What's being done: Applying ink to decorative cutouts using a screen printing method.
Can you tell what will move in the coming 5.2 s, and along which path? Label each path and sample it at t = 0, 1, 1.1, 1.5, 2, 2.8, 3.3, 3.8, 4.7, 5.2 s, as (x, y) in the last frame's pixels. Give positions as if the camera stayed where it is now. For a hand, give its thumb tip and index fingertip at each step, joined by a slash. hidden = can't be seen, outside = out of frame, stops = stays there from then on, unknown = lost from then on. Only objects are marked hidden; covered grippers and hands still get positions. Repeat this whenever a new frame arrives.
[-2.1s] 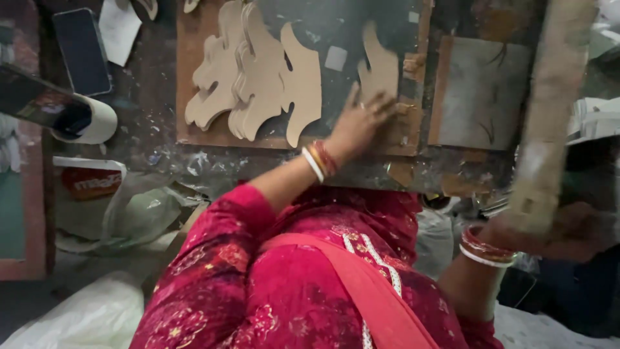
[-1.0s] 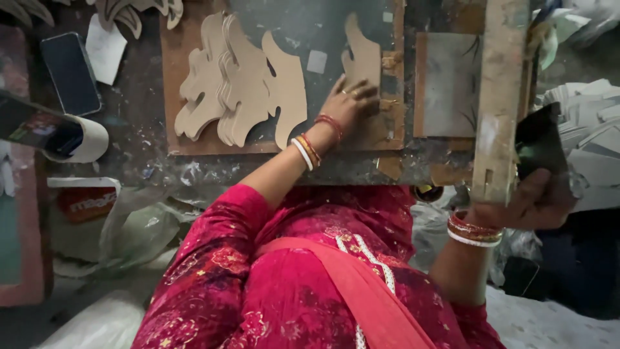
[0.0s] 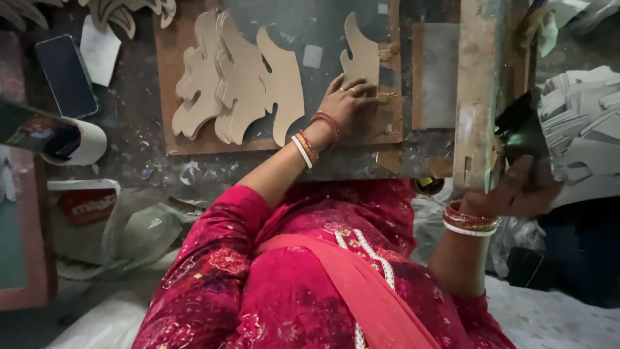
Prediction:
wooden screen printing frame: (486, 82) (411, 77) (412, 76) (401, 70) (404, 74) (434, 76) (471, 66) (503, 80) (400, 61) (405, 58)
small flat squeegee card: (525, 134) (462, 71) (446, 87) (345, 102) (344, 84) (446, 144) (525, 137) (558, 150) (350, 132) (348, 75)
beige curved cutout: (362, 63) hidden hidden hidden hidden (357, 77) hidden hidden hidden hidden
beige curved cutout: (285, 83) (285, 83) (285, 83) (285, 83) (285, 83) (285, 83) (273, 80) (354, 32) hidden hidden
left hand: (359, 111)/(377, 100) (318, 182)/(305, 170) (316, 182)/(303, 171) (312, 180)/(295, 168) (308, 184)/(293, 176) (340, 75)/(331, 67) (289, 106)/(286, 94) (367, 81)/(375, 69) (320, 162)/(304, 158) (309, 180)/(294, 172)
right hand: (527, 161)/(547, 155) (460, 75)/(464, 62) (443, 90)/(449, 81) (350, 116)/(348, 101) (350, 96)/(336, 86) (455, 168)/(473, 153) (518, 173)/(522, 175) (555, 181)/(562, 184) (364, 147)/(354, 131) (349, 89)/(339, 79)

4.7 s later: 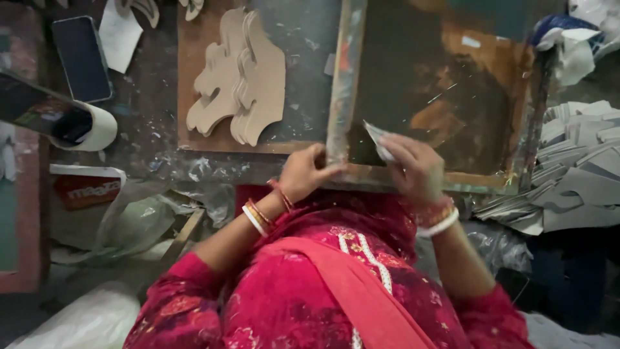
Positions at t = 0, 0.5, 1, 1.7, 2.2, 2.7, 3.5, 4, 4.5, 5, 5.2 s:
wooden screen printing frame: (438, 78) (438, 74) (474, 76) (547, 79) (549, 92) (544, 121) (478, 91) (432, 76) (437, 71) (533, 84) (566, 85)
small flat squeegee card: (380, 142) (379, 85) (440, 163) (575, 171) (575, 167) (576, 185) (473, 160) (368, 41) (376, 156) (563, 162) (603, 169)
beige curved cutout: (268, 80) (268, 80) (268, 80) (269, 76) (270, 73) (392, 48) (386, 84) (387, 83) (387, 82) (388, 80) (381, 53)
left hand: (343, 167)/(326, 161) (326, 183)/(312, 173) (372, 217)/(371, 191) (286, 40)/(278, 31) (292, 97)/(292, 92) (389, 91)/(404, 81) (378, 179)/(387, 171) (328, 184)/(312, 169) (337, 186)/(325, 165) (374, 64)/(365, 54) (367, 36)/(364, 33)
right hand: (391, 158)/(384, 141) (379, 98)/(370, 87) (466, 195)/(458, 182) (596, 204)/(610, 214) (553, 208)/(587, 215) (569, 217)/(592, 218) (483, 176)/(492, 170) (371, 54)/(365, 40) (380, 176)/(371, 159) (562, 193)/(558, 193) (567, 205)/(606, 209)

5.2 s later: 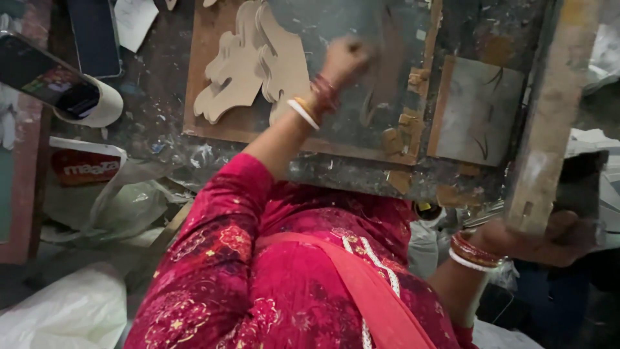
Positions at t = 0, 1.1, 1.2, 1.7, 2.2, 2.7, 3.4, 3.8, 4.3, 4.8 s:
wooden screen printing frame: (552, 107) (547, 137) (546, 139) (503, 127) (435, 95) (430, 94) (463, 93) (504, 103) (523, 105) (515, 118)
small flat squeegee card: (581, 186) (576, 199) (573, 200) (525, 183) (442, 159) (385, 44) (434, 158) (538, 169) (554, 180) (550, 183)
beige curved cutout: (289, 66) (401, 57) (396, 75) (383, 91) (383, 91) (383, 91) (383, 91) (391, 83) hidden hidden
beige curved cutout: hidden (288, 71) (288, 71) (288, 71) (288, 71) (288, 71) (288, 71) (288, 71) (279, 62) (350, 80)
left hand: (371, 47)/(368, 43) (395, 102)/(409, 91) (392, 124)/(403, 114) (375, 171)/(384, 166) (325, 180)/(309, 166) (322, 180)/(309, 168) (358, 193)/(367, 171) (379, 67)/(374, 65) (302, 95)/(288, 83) (363, 126)/(366, 117)
right hand: (547, 218)/(583, 225) (560, 233)/(580, 235) (563, 236)/(583, 237) (527, 210)/(536, 205) (442, 163)/(445, 156) (385, 50)/(384, 39) (453, 175)/(457, 170) (532, 192)/(536, 192) (557, 211)/(548, 216) (550, 212)/(544, 219)

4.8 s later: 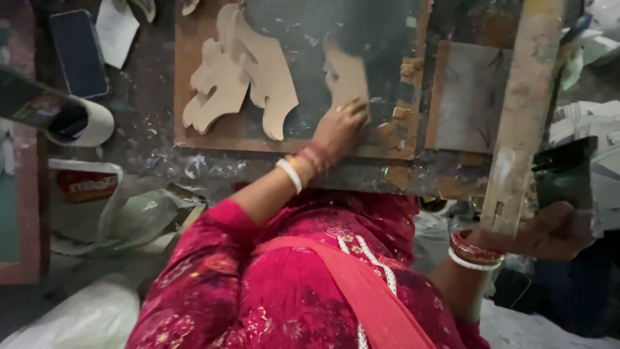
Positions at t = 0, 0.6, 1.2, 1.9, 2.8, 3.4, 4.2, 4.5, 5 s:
wooden screen printing frame: (525, 107) (533, 115) (446, 78) (439, 75) (573, 93) (558, 96) (554, 106) (475, 82) (435, 68)
small flat squeegee card: (566, 174) (569, 178) (388, 142) (373, 156) (492, 165) (594, 173) (584, 167) (448, 158) (376, 144)
beige curved cutout: (347, 80) (392, 74) hidden hidden hidden hidden hidden hidden hidden
beige curved cutout: (273, 74) (273, 74) (273, 74) (273, 74) (314, 80) (339, 83) (387, 73) (379, 83) (379, 83)
left hand: (364, 126)/(366, 116) (386, 122)/(401, 115) (336, 152)/(341, 158) (328, 178)/(317, 168) outside/(293, 7) (349, 132)/(346, 125) (384, 119)/(395, 112) (369, 161)/(377, 157) (325, 175)/(311, 165)
right hand: (568, 207)/(561, 213) (571, 209)/(578, 208) (400, 156)/(397, 140) (381, 170)/(368, 156) (586, 216)/(615, 214) (577, 215)/(605, 221) (576, 204)/(589, 202) (461, 171)/(469, 162) (384, 148)/(383, 137)

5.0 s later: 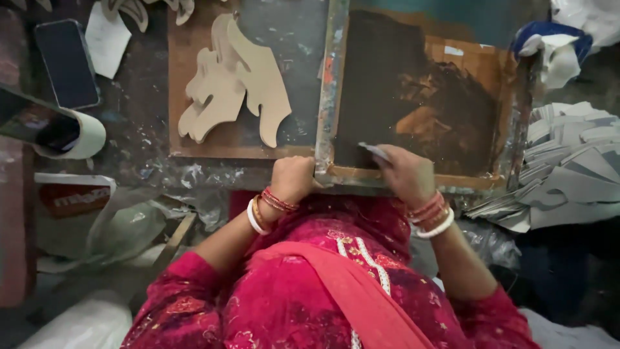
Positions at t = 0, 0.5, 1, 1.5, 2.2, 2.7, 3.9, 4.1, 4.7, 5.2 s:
wooden screen printing frame: (428, 76) (433, 79) (455, 77) (481, 86) (520, 124) (522, 91) (416, 72) (418, 72) (472, 77) (558, 81)
small flat squeegee card: (374, 151) (371, 67) (416, 154) (489, 163) (526, 162) (552, 161) (361, 58) (361, 44) (457, 155) (491, 160)
beige curved cutout: (373, 90) (373, 90) (373, 90) (369, 60) hidden hidden hidden hidden hidden hidden
beige curved cutout: (267, 81) (267, 81) (267, 81) (267, 81) (307, 84) (367, 57) hidden hidden (368, 80) (355, 23)
left hand: (323, 182)/(310, 173) (323, 183)/(311, 175) (364, 204)/(352, 177) (352, 57)/(349, 54) (324, 129)/(324, 127) (374, 112)/(381, 97) (319, 185)/(303, 171) (313, 181)/(300, 168) (365, 210)/(375, 175) (333, 29)/(331, 25)
right hand: (382, 155)/(380, 144) (376, 79)/(365, 71) (425, 170)/(432, 162) (497, 186)/(507, 180) (557, 202)/(554, 201) (550, 196)/(553, 202) (365, 75)/(358, 59) (363, 65)/(354, 52) (431, 164)/(437, 154) (556, 202)/(591, 195)

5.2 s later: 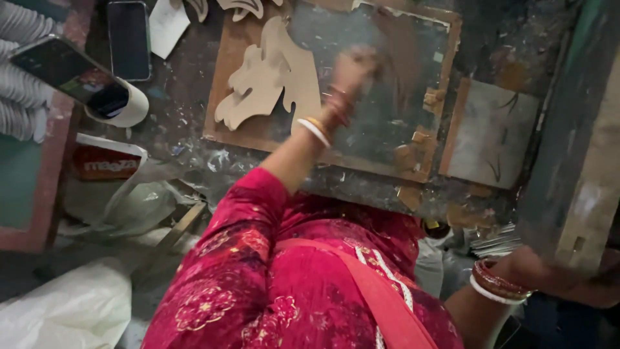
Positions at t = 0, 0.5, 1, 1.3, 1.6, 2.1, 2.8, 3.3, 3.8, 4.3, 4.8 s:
wooden screen printing frame: (586, 141) (564, 153) (560, 162) (559, 173) (537, 160) (453, 112) (459, 106) (542, 132) (553, 140) (557, 147) (549, 153)
small flat squeegee card: (512, 204) (548, 215) (589, 228) (589, 237) (565, 217) (392, 127) (389, 176) (568, 207) (574, 227) (576, 224) (579, 221)
beige curved cutout: (300, 80) (298, 79) (407, 70) (415, 103) (414, 108) hidden hidden (404, 108) hidden hidden hidden
beige curved cutout: hidden hidden (269, 80) (269, 80) (269, 80) (269, 80) (269, 80) (269, 80) (264, 79) (282, 73) (368, 101)
stack of beige cutouts: (254, 85) (254, 85) (254, 85) (254, 85) (254, 85) (254, 85) (254, 85) (254, 85) (247, 86) (265, 80) (276, 84)
left hand: (374, 58)/(372, 54) (317, 121)/(313, 113) (400, 111)/(415, 103) (395, 147)/(415, 142) (399, 155)/(414, 150) (341, 203)/(323, 188) (347, 201)/(328, 188) (393, 93)/(394, 91) (268, 125)/(262, 101) (301, 109)/(289, 106) (370, 141)/(372, 130)
right hand: (573, 255)/(608, 254) (550, 290)/(596, 287) (578, 264)/(598, 265) (576, 274)/(585, 278) (558, 254)/(563, 256) (396, 143)/(392, 128) (393, 201)/(385, 180) (532, 233)/(559, 239) (555, 265)/(592, 281) (570, 260)/(599, 266) (552, 258)/(593, 283)

